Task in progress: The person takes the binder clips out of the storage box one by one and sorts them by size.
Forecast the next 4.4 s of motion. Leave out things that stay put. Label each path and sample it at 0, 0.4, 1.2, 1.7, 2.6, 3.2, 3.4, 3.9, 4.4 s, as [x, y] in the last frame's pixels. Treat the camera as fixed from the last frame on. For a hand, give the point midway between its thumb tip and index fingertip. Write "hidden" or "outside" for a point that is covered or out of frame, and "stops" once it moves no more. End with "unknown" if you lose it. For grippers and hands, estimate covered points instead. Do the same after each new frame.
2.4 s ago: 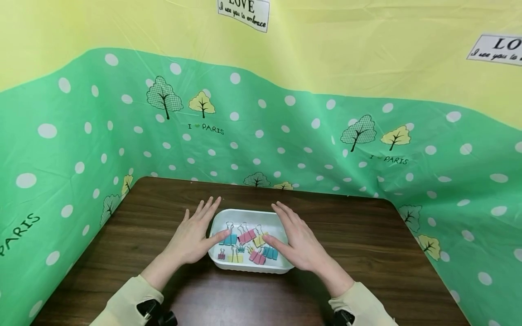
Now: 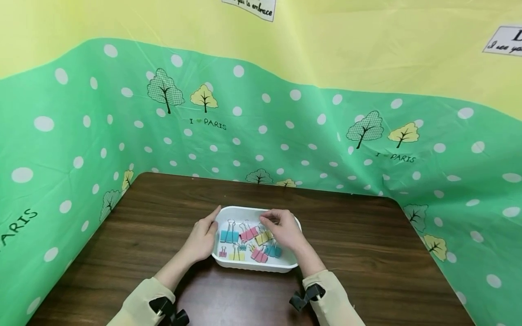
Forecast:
large yellow binder clip: [263, 237] [263, 237] [263, 238] [262, 239] [262, 236] [262, 231] [262, 230] [265, 228] [277, 225]
right hand: [267, 220] [266, 223] [267, 225] [267, 226] [269, 224] [272, 218] [272, 217] [275, 215] [288, 212]

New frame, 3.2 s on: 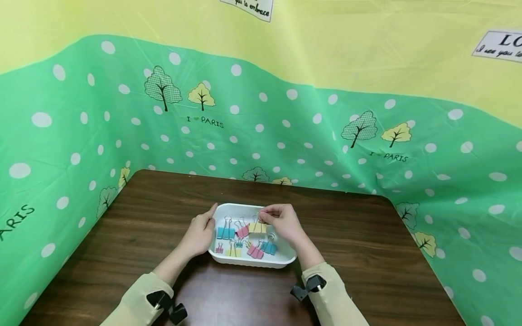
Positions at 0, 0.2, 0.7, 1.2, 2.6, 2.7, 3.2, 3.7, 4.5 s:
large yellow binder clip: [258, 227] [258, 226] [261, 224] [272, 222] [308, 230] [308, 231] [308, 237] stops
right hand: [268, 215] [268, 214] [271, 212] [284, 209] [320, 218] [319, 220] [319, 226] [319, 228] [320, 224]

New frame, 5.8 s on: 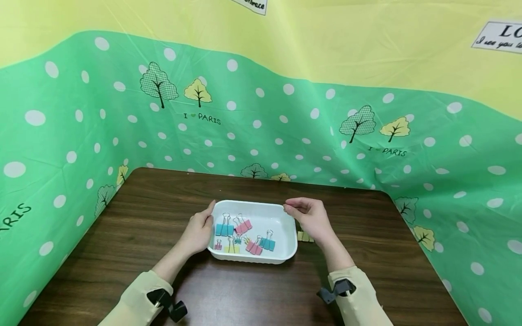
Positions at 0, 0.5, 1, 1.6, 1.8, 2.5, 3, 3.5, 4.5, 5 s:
right hand: [293, 207] [277, 208] [266, 211] [249, 216] [246, 216] [245, 218] [245, 218] stops

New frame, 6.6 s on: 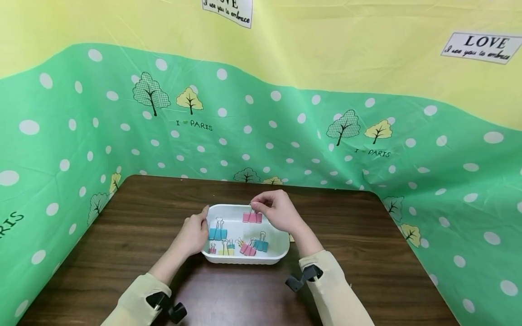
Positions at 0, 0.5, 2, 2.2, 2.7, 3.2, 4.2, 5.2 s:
large pink binder clip: [252, 217] [272, 215] [319, 226] [321, 230] [322, 235] [323, 239] stops
right hand: [260, 206] [280, 204] [329, 216] [332, 218] [333, 224] [332, 228] [330, 228] [316, 208]

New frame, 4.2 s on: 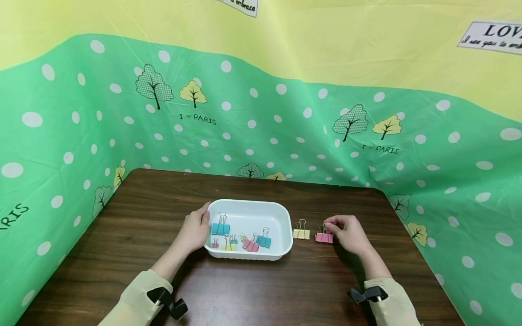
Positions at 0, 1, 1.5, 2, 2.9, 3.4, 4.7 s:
right hand: [334, 226] [321, 205] [299, 201] [281, 200] [261, 203] [250, 205] [229, 214]

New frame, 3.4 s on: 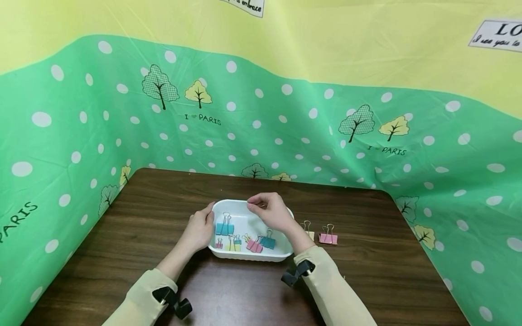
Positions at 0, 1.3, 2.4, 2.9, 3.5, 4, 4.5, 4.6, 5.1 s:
large blue binder clip: [225, 229] [224, 230] [226, 229] [228, 227] [239, 220] [252, 214] [271, 215] [274, 214] [296, 212]
right hand: [255, 206] [233, 215] [234, 215] [235, 213] [247, 207] [261, 200] [280, 200] [284, 199] [307, 197]

